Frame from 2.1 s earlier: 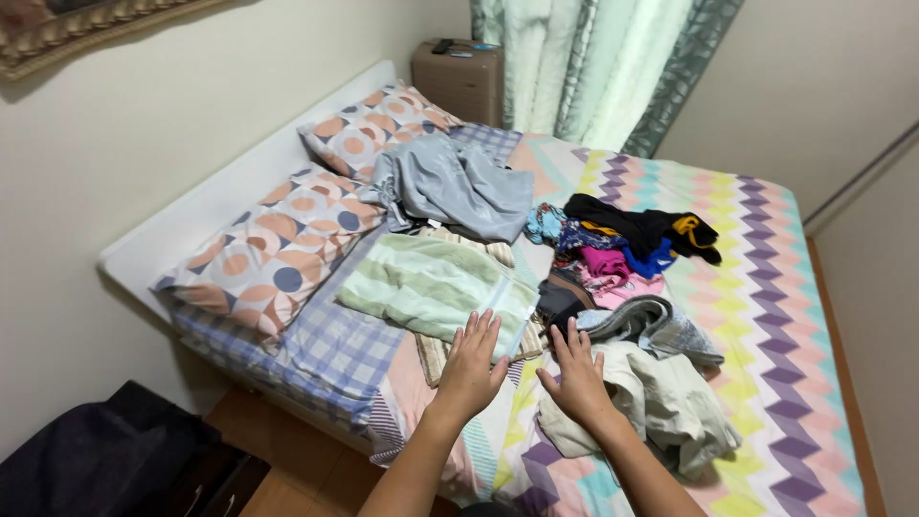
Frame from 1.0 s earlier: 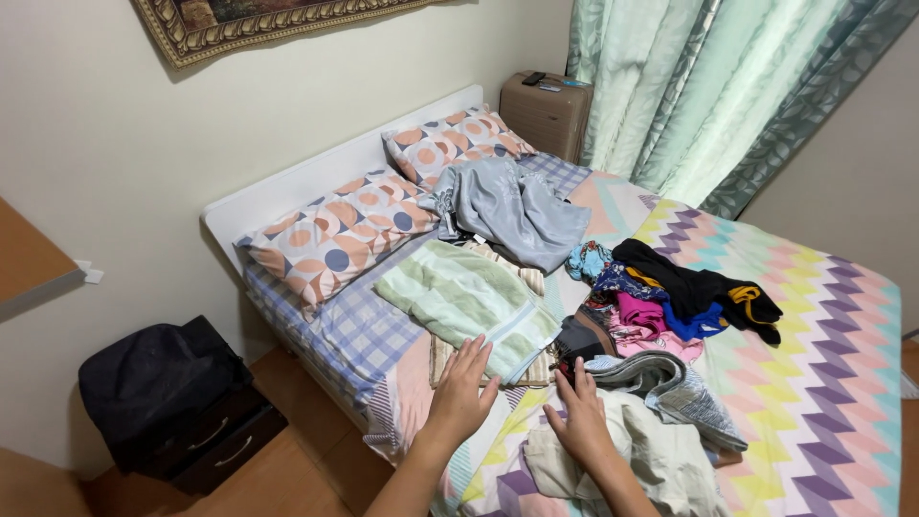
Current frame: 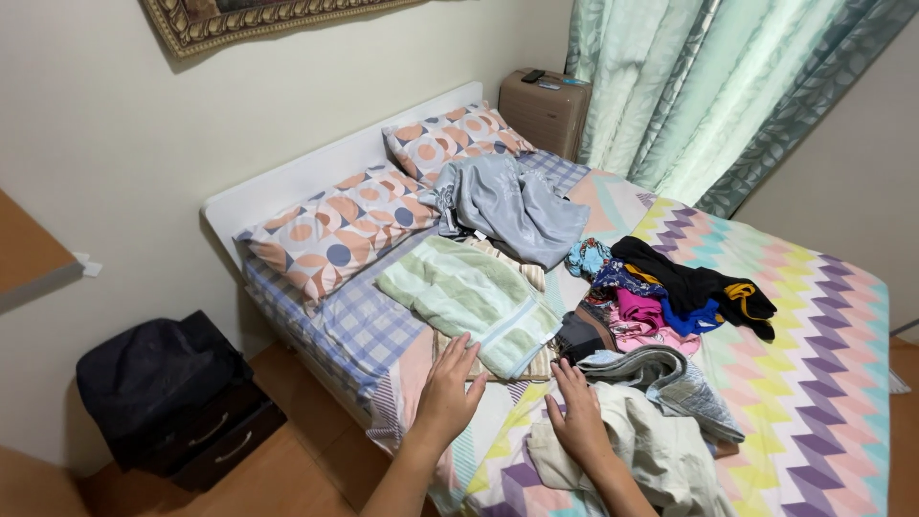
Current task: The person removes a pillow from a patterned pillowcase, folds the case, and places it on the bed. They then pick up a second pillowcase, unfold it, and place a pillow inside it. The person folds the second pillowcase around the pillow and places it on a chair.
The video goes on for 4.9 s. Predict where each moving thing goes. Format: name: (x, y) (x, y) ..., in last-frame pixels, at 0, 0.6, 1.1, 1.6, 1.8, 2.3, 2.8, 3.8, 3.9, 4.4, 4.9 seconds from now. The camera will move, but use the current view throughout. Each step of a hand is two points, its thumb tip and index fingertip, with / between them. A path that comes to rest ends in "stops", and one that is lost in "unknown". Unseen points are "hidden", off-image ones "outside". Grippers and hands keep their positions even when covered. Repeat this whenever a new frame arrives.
peach and blue patterned pillowcase: (336, 230) (336, 230) (336, 230) (336, 230) (336, 230) (336, 230) (336, 230) (352, 219) (352, 221) (350, 216) (387, 220)
left hand: (484, 375)/(475, 345) (326, 340)/(327, 308) (284, 262)/(283, 242) (293, 203)/(292, 193) (291, 192)/(292, 185) (296, 176)/(302, 170) (319, 183)/(326, 179) (344, 198)/(342, 201) (341, 199)/(340, 202) (313, 187)/(310, 188) (322, 180)/(326, 179)
right hand: (547, 398)/(554, 366) (395, 362)/(402, 333) (359, 269)/(363, 252) (345, 207)/(340, 201) (342, 197)/(339, 191) (326, 188)/(332, 183) (334, 183)/(342, 180) (355, 204)/(353, 221) (361, 192)/(345, 212) (348, 192)/(347, 203) (376, 188)/(370, 198)

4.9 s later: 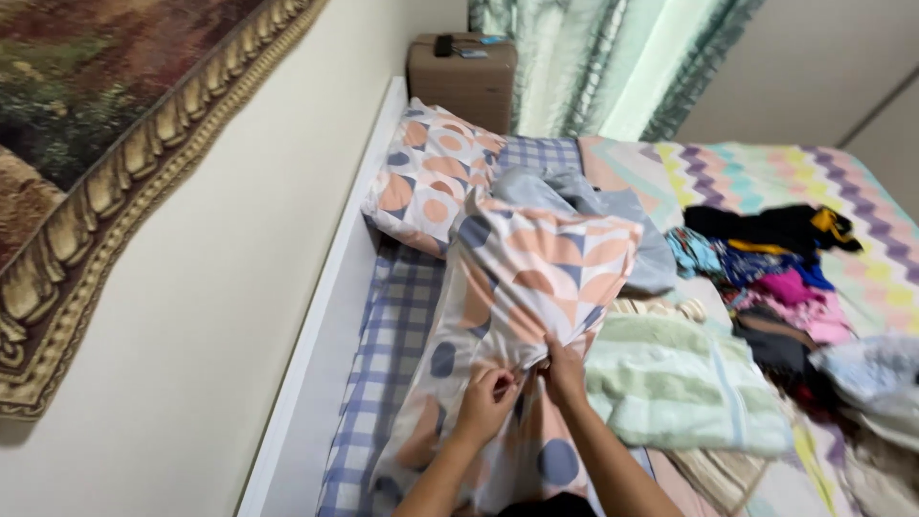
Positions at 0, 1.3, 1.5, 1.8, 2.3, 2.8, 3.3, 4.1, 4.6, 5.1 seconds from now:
peach and blue patterned pillowcase: (510, 345) (655, 433) (651, 431) (642, 426) (642, 426) (658, 423) (653, 415) (666, 402) (654, 397) (657, 407)
left hand: (514, 386)/(510, 378) (751, 497)/(743, 489) (820, 508)/(810, 497) outside/(873, 511) outside outside outside/(910, 440) (876, 371)/(881, 365) outside outside
right hand: (552, 335)/(546, 353) (845, 467)/(828, 463) (880, 492)/(863, 481) (901, 498)/(888, 487) (896, 458)/(886, 446) (882, 462)/(862, 457) (886, 470)/(879, 471) (896, 416)/(873, 417) (868, 424)/(842, 390) (865, 427)/(851, 390)

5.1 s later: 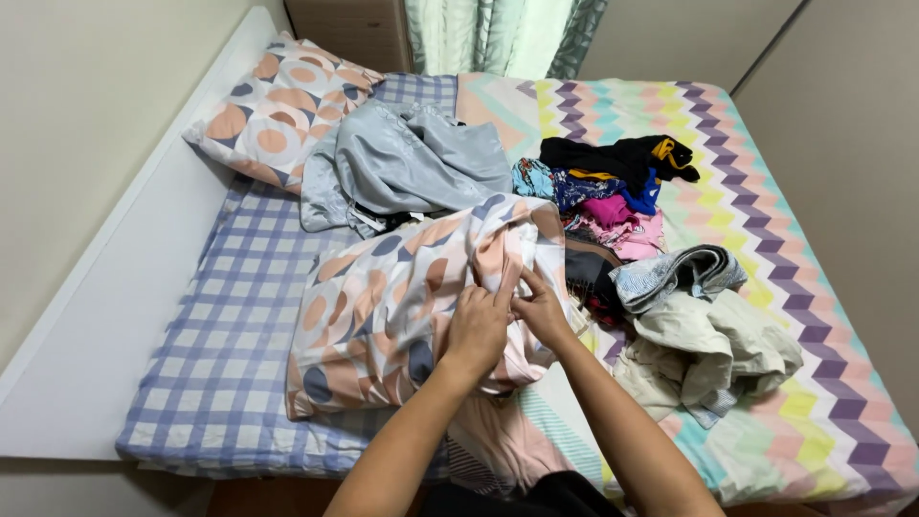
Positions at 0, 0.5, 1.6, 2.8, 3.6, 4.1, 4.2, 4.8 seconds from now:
peach and blue patterned pillowcase: (416, 309) (415, 305) (407, 288) (401, 342) (416, 338) (410, 344) (407, 340) (380, 305)
white quilted pillow: hidden hidden (508, 279) (555, 413) (583, 347) (571, 349) (565, 344) (527, 279)
left hand: (512, 313)/(512, 277) (515, 297)/(517, 290) (475, 338)/(471, 336) (583, 294)/(579, 304) (498, 303)/(487, 307) (526, 392)/(523, 392) (504, 385)/(505, 378) (404, 306)/(408, 306)
right hand: (508, 298)/(509, 268) (505, 328)/(498, 314) (538, 256)/(526, 254) (559, 319)/(567, 320) (600, 344)/(601, 336) (548, 400)/(548, 429) (536, 396)/(541, 431) (527, 270)/(524, 283)

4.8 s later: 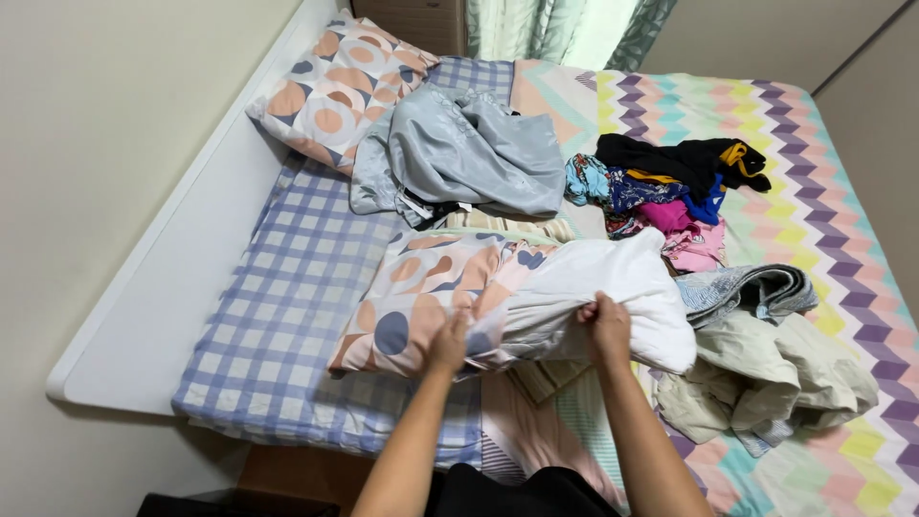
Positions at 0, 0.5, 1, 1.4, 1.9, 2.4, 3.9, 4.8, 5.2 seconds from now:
peach and blue patterned pillowcase: (427, 302) (428, 322) (418, 334) (407, 320) (398, 332) (431, 320) (407, 291) (411, 278) (414, 295)
white quilted pillow: (596, 299) (558, 364) (572, 375) (568, 354) (564, 356) (564, 357) (542, 348) (481, 350) (483, 357)
left hand: (462, 314)/(464, 313) (477, 325)/(465, 333) (551, 304)/(518, 284) (534, 275)/(522, 272) (450, 257)/(446, 261) (474, 364)/(461, 362) (381, 316)/(388, 313) (329, 253)/(341, 271) (390, 279)/(387, 279)
right hand: (601, 292)/(596, 306) (577, 353)/(572, 370) (561, 314)/(556, 304) (538, 302)/(556, 290) (566, 316)/(570, 326) (510, 373)/(504, 390) (459, 344)/(465, 331) (411, 396)/(418, 394) (444, 317)/(442, 312)

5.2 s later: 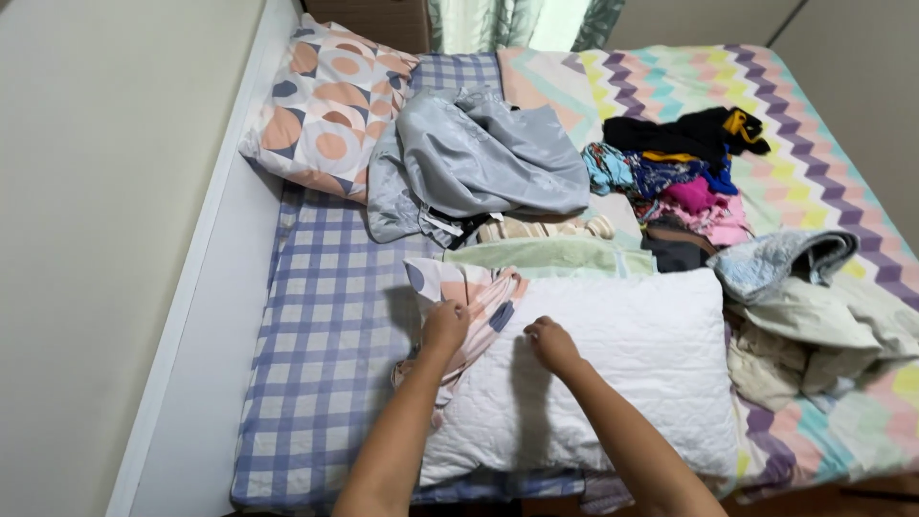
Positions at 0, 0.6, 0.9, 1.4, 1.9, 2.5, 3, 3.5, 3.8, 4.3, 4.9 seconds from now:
peach and blue patterned pillowcase: (459, 316) (435, 317) (384, 302) (339, 327) stops
white quilted pillow: (582, 373) (599, 351) (583, 357) (612, 410) (610, 441) (613, 395) (605, 358) (591, 361) (605, 355) (603, 359) (787, 425)
left hand: (466, 309)/(458, 309) (480, 271)/(467, 262) (367, 264)/(351, 256) (559, 373)/(555, 345) (549, 419)/(556, 402) (587, 374)/(583, 350) (586, 392)/(571, 364) (579, 380)/(579, 378) (593, 378)/(587, 371) (599, 385)/(577, 349) (772, 423)/(764, 416)
right hand: (530, 339)/(525, 333) (532, 308)/(545, 283) (540, 315)/(545, 303) (560, 372)/(571, 362) (708, 367)/(680, 397) (670, 332)/(655, 343) (628, 370)/(630, 391) (612, 384)/(610, 404) (620, 350)/(607, 389) (613, 347)/(598, 361) (841, 433)/(801, 421)

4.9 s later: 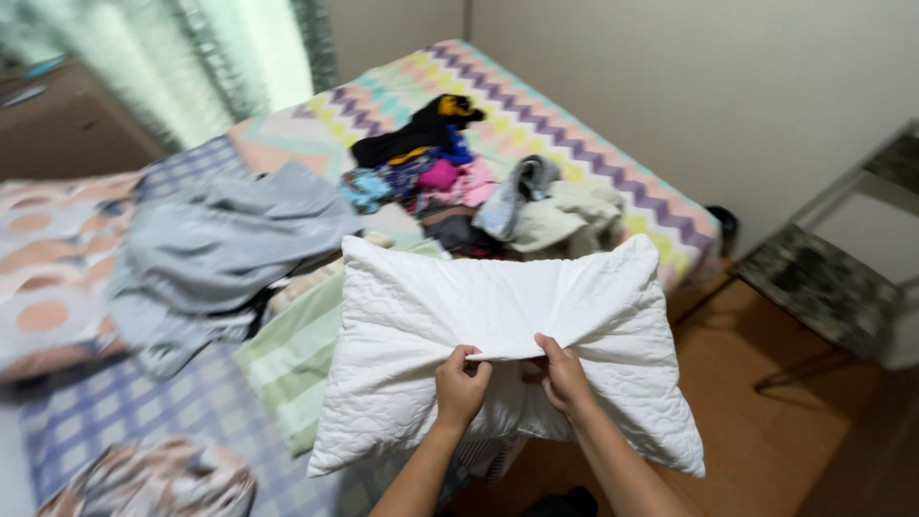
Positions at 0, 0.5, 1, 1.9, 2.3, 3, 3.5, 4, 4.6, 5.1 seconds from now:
white quilted pillow: (505, 352) (760, 332) (899, 312) outside outside outside outside hidden hidden hidden
left hand: (485, 360)/(480, 358) (750, 324)/(742, 320) (896, 296)/(883, 293) (918, 235)/(910, 238) (914, 251)/(891, 255) outside (823, 226)/(803, 216) (681, 383)/(661, 372) (509, 443)/(489, 434) outside
right hand: (542, 334)/(528, 337) (812, 326)/(779, 324) outside/(915, 311) outside outside (914, 215)/(900, 212) (768, 234)/(753, 227) (628, 349)/(608, 346) (459, 405)/(441, 408) (320, 473)/(307, 468)

